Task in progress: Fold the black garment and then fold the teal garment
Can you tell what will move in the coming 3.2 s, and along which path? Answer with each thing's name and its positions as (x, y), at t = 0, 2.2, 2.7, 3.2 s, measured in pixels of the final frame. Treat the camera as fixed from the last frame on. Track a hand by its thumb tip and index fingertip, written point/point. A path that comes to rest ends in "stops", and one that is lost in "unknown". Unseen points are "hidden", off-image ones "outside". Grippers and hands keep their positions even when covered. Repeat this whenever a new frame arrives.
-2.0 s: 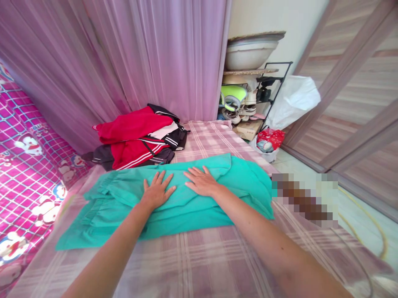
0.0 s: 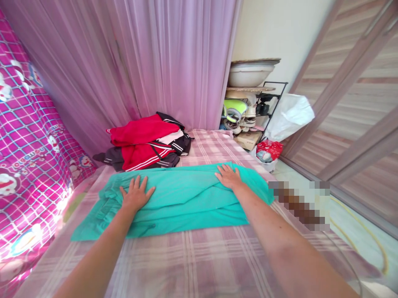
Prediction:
teal garment: (182, 199) (190, 196) stops
left hand: (153, 186)/(146, 177) (116, 195)/(105, 195) unknown
right hand: (215, 172)/(216, 166) (201, 203)/(198, 192) stops

